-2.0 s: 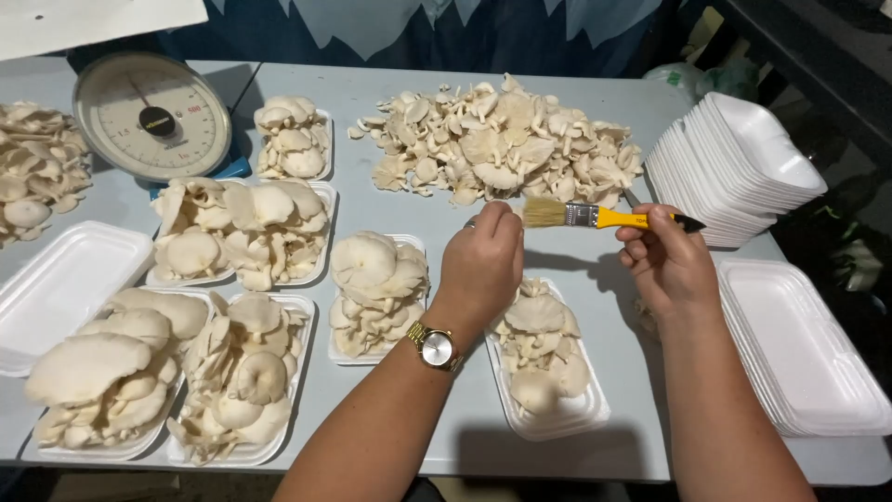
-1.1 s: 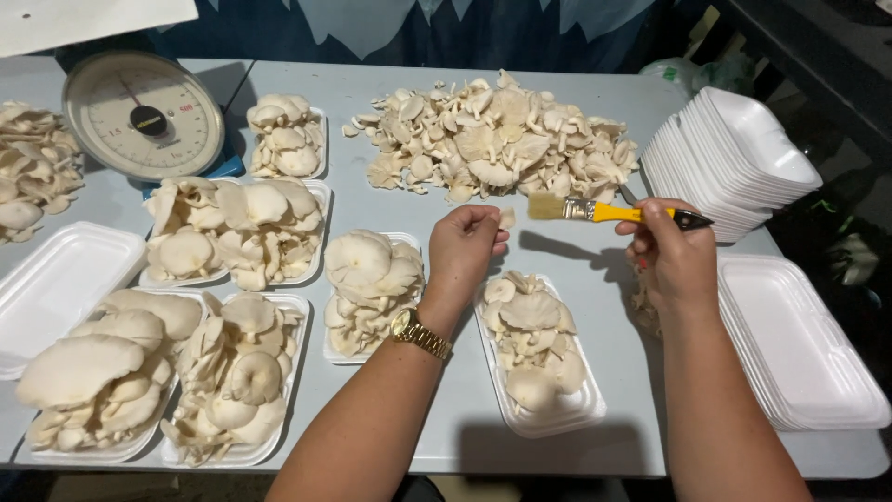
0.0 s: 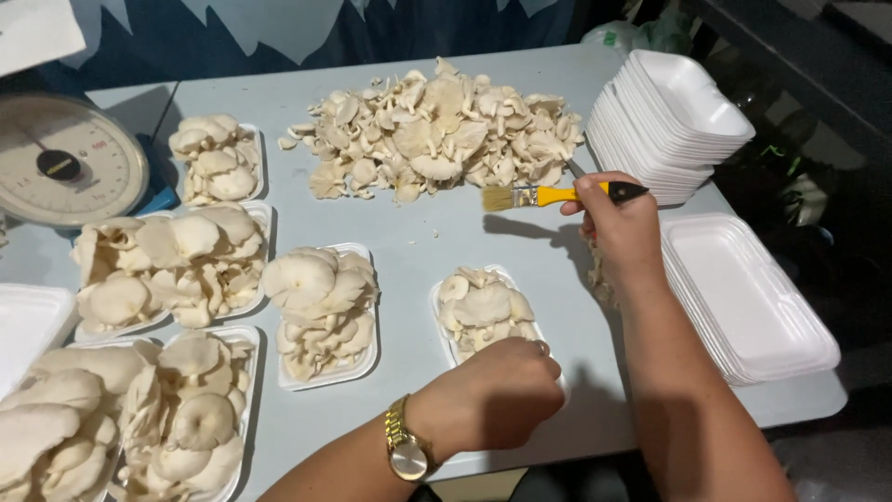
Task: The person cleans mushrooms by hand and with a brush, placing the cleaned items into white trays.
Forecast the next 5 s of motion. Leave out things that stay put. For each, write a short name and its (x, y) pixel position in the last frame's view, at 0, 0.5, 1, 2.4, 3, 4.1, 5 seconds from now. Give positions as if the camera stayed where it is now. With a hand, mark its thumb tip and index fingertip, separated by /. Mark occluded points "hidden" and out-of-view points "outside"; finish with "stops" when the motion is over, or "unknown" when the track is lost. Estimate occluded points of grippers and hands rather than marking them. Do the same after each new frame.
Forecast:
yellow-handled paintbrush: (556, 195) (562, 192) (584, 176) (552, 190) (553, 189) (581, 182) (581, 184)
left hand: (520, 401)/(515, 412) (531, 394)/(523, 401) (441, 136)/(454, 124) (446, 226)/(454, 217) (443, 225)/(441, 211) (539, 399)/(541, 405) (574, 364)/(534, 330)
right hand: (583, 180)/(578, 188) (590, 178)/(585, 183) (610, 169)/(601, 172) (587, 177)/(576, 179) (582, 179)/(575, 180) (610, 172)/(605, 175) (610, 173)/(604, 179)

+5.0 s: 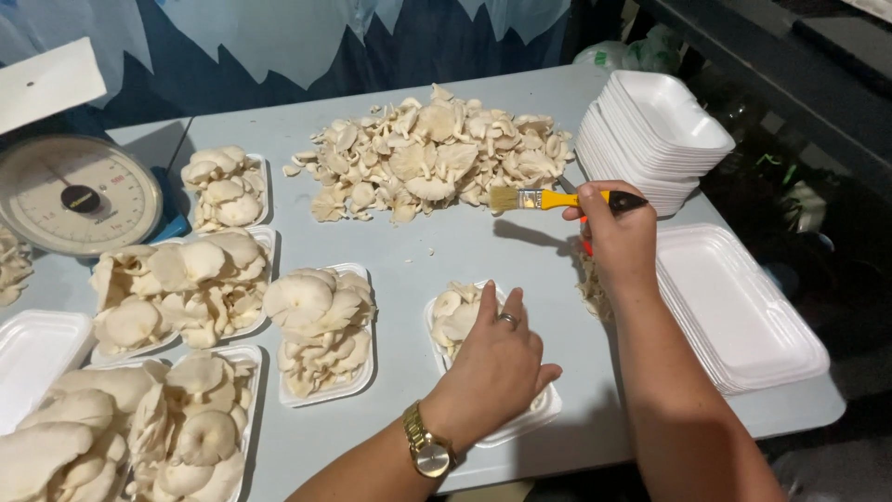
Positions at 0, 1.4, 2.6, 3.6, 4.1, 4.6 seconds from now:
yellow-handled paintbrush: (559, 199) (549, 205) (520, 213) (520, 211) (516, 214) (514, 215)
small round-capped oyster mushroom: hidden hidden (446, 211) (434, 216) (432, 214) (430, 224)
left hand: (561, 374)/(522, 342) (399, 177)/(410, 162) (439, 223)/(443, 205) (434, 220)/(435, 210) (431, 223)/(430, 208) (430, 233)/(435, 206)
right hand: (584, 188)/(581, 194) (568, 196)/(563, 198) (544, 206)/(539, 203) (534, 212)/(531, 205) stops

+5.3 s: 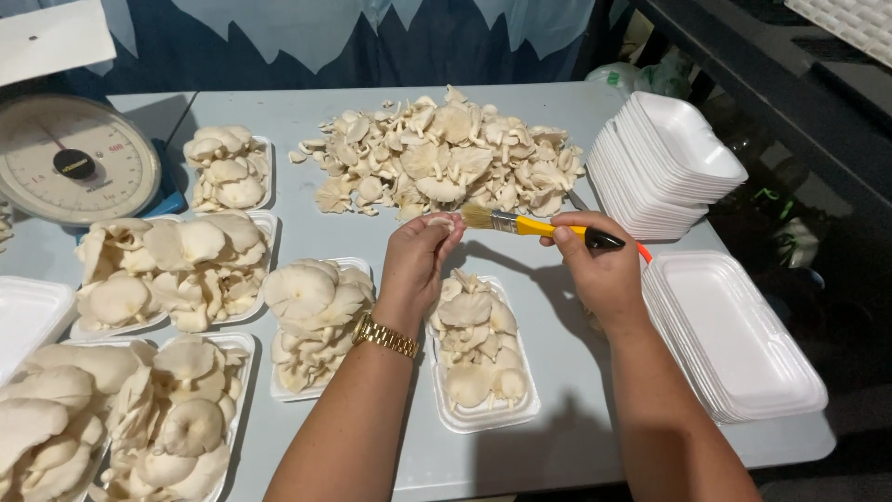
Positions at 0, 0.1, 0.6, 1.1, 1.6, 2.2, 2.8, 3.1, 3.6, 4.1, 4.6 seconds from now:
yellow-handled paintbrush: (535, 227) (536, 226) (536, 227) (541, 224) (558, 217) (564, 216) (559, 217) stops
left hand: (446, 229)/(451, 216) (448, 226)/(452, 216) (440, 223)/(447, 217) (451, 225)/(452, 216) (469, 402)/(486, 409) (467, 307)/(481, 294) (432, 217)/(429, 211) (427, 214)/(424, 210) (419, 210)/(416, 213) (413, 213)/(412, 218) (432, 212)/(433, 212)
right hand: (556, 227)/(552, 220) (558, 227)/(554, 219) (557, 226)/(553, 220) (553, 228)/(553, 222) (574, 220)/(572, 217) (576, 217)/(573, 212) (566, 221)/(567, 212) (565, 219)/(564, 214) (568, 218)/(566, 215) (566, 218)/(564, 214) (575, 215)/(571, 209)

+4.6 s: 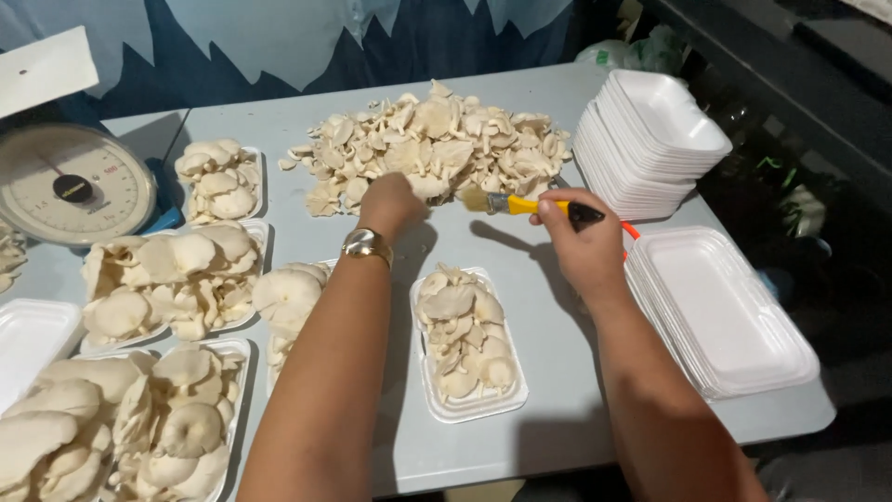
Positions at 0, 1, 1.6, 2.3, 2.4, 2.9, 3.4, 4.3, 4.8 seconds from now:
yellow-handled paintbrush: (525, 205) (508, 210) (508, 212) (497, 221) (511, 212) (532, 200) (533, 203) (535, 199) (541, 201)
left hand: (414, 208)/(415, 207) (432, 232)/(444, 209) (429, 230)/(434, 204) (436, 235)/(440, 209) (428, 233)/(433, 212) (475, 312)/(479, 266) (499, 360)/(480, 362) (375, 194)/(367, 184) (397, 185)/(375, 179)
right hand: (543, 200)/(540, 194) (536, 200)/(530, 201) (536, 203)/(529, 202) (520, 216)/(515, 211) (533, 207)/(530, 201) (556, 193)/(553, 192) (555, 196)/(552, 195) (547, 195)/(547, 191) (555, 195)/(554, 190)

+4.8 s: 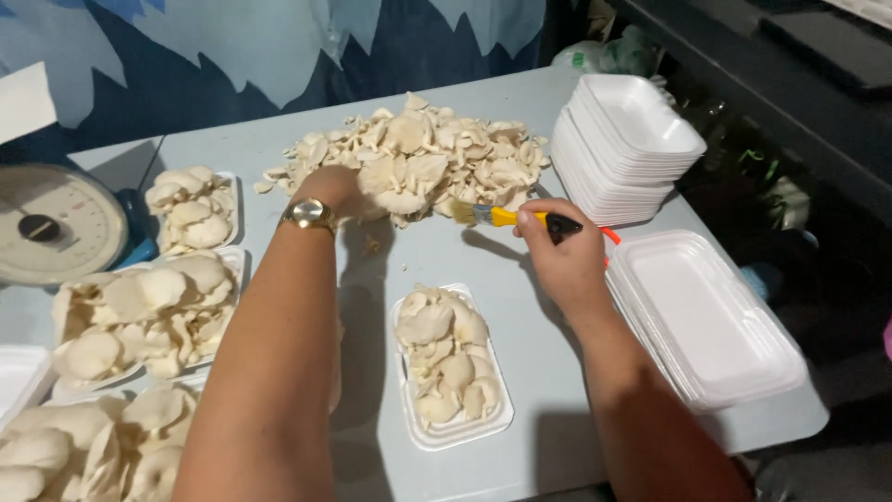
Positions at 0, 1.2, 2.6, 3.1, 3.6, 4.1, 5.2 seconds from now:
yellow-handled paintbrush: (509, 218) (497, 223) (472, 238) (517, 208) (519, 210) (514, 210) (508, 213)
small oyster mushroom piece: hidden (327, 214) (398, 255) hidden hidden hidden hidden
flat-capped oyster mushroom: hidden hidden hidden (420, 263) (420, 263) (434, 241) (408, 252)
left hand: (368, 206)/(347, 200) (317, 201)/(322, 200) (384, 258)/(402, 249) (435, 391)/(448, 381) (438, 319)/(430, 319) (421, 251)/(429, 235) (399, 274)/(409, 250)
right hand: (523, 212)/(521, 206) (509, 221)/(508, 216) (503, 226)/(497, 225) (551, 200)/(542, 202) (547, 201)/(540, 203) (539, 200)/(534, 204) (536, 202)/(530, 201)

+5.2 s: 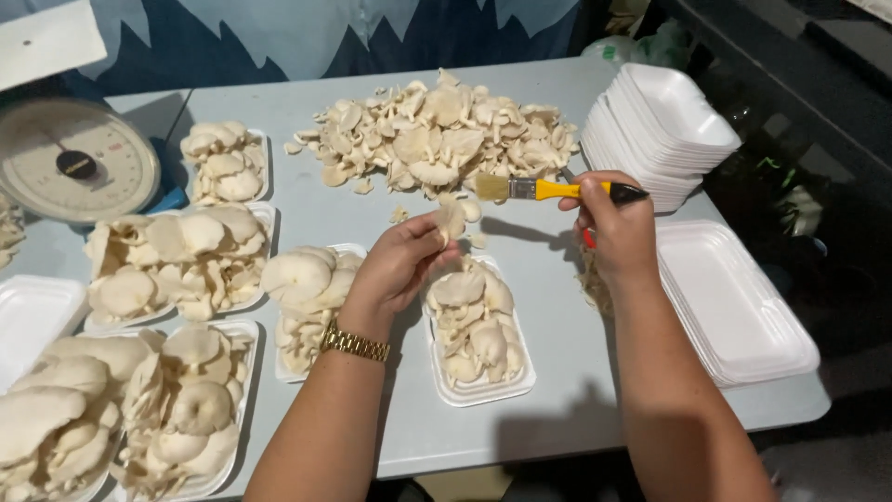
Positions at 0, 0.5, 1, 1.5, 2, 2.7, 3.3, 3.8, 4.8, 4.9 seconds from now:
yellow-handled paintbrush: (555, 190) (551, 193) (550, 195) (562, 189) (560, 191) (561, 192) (570, 186) (559, 190) (515, 213) (529, 207)
flat-capped oyster mushroom: (450, 220) (451, 220) (459, 283) hidden hidden hidden hidden hidden hidden hidden
small pale oyster mushroom: (471, 211) (471, 211) (471, 211) (471, 211) (471, 211) (471, 211) (471, 211) (471, 211) (437, 219) (435, 213)
left hand: (441, 240)/(450, 219) (451, 241)/(447, 217) (454, 290)/(457, 268) (452, 279)/(463, 274) (424, 298)/(436, 279) (453, 262)/(429, 258) (466, 209)/(468, 196) (459, 189)/(472, 175) (430, 219)/(430, 212) (427, 218)/(426, 211)
right hand: (586, 180)/(578, 180) (582, 181)/(575, 185) (580, 182)/(573, 187) (594, 179)/(584, 182) (591, 178)/(583, 183) (591, 179)/(584, 183) (598, 177)/(591, 180) (586, 179)/(580, 180) (538, 201)/(534, 201) (551, 197)/(547, 195)

